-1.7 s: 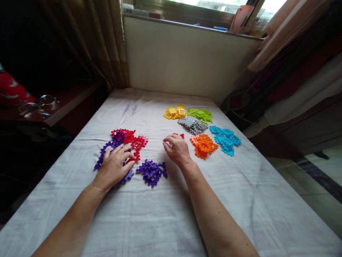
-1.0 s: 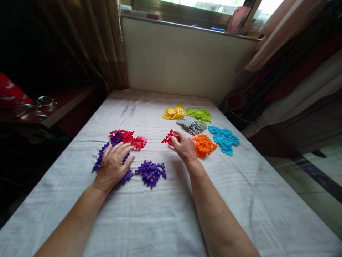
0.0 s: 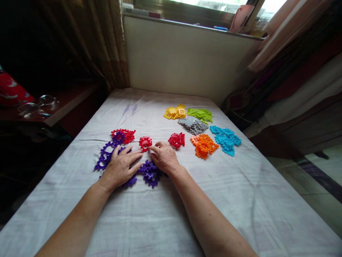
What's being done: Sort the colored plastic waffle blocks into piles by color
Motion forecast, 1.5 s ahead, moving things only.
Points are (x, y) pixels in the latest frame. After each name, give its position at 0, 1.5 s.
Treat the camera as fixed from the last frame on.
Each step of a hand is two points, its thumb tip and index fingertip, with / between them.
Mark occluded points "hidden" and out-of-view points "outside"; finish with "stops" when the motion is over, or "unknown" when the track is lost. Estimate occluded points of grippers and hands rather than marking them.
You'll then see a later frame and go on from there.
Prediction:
red square waffle block: (145, 143) (179, 135)
pile of purple waffle blocks: (113, 161) (118, 173)
left hand: (141, 164)/(144, 156) (122, 151)/(124, 153)
right hand: (151, 154)/(148, 148) (165, 141)/(162, 141)

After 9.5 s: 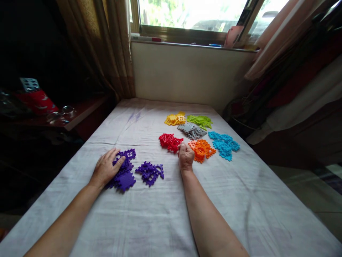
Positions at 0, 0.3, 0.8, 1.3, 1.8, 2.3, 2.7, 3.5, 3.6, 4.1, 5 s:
pile of red waffle blocks: (170, 142) (170, 142) (170, 138) (168, 131) stops
purple triangular waffle block: (160, 171) (160, 171) (160, 171) (160, 171) (160, 170) (169, 151) (171, 148) stops
purple triangular waffle block: hidden hidden hidden hidden hidden hidden hidden (155, 156) (155, 156) (155, 156) (176, 150)
left hand: (122, 157)/(120, 151) (129, 155)/(128, 149) (126, 154)/(125, 148) (127, 154)/(127, 149) (127, 154)/(127, 149) (123, 152)/(123, 148) stops
right hand: (182, 142)/(177, 149) (172, 150)/(170, 153) (165, 153)/(163, 149) (163, 143)/(161, 140) (159, 170)/(157, 162) (170, 156)/(170, 152) (163, 157)/(163, 153) (160, 160)/(158, 161) (160, 161)/(159, 160) (157, 160)/(159, 160) (178, 153)/(180, 152)

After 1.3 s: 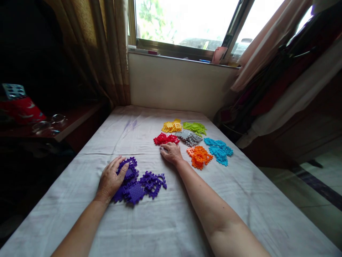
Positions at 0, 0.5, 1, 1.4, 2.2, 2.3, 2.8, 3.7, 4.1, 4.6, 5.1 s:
purple triangular waffle block: (162, 181) (162, 180) (169, 160) (172, 157) (172, 157) (172, 157) (172, 157) (172, 157) (172, 157) hidden hidden
purple triangular waffle block: hidden hidden hidden hidden (156, 165) (156, 165) (155, 165) (176, 158) (177, 159) hidden hidden
purple square lattice block: hidden hidden (156, 189) (156, 189) (156, 189) (156, 189) (156, 189) (156, 189) (159, 184) (170, 162) (173, 161)
right hand: (162, 151)/(160, 148) (161, 180)/(158, 172) (170, 164)/(170, 160) (164, 166)/(163, 161) (161, 170)/(158, 170) (162, 170)/(160, 169) (158, 169)/(160, 170) (178, 161)/(180, 160) (155, 182)/(160, 171) (166, 166)/(170, 162) (165, 171)/(168, 170)

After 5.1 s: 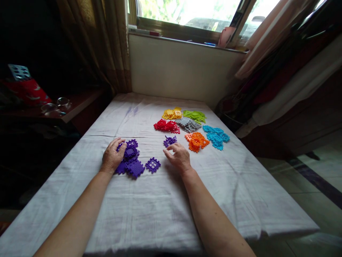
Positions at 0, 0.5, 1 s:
purple square window block: (153, 165) (152, 164) (175, 143)
left hand: (125, 144)/(125, 142) (125, 144)/(125, 142) (132, 167)/(129, 146)
right hand: (163, 152)/(166, 151) (153, 171)/(156, 162) (173, 144)/(180, 142)

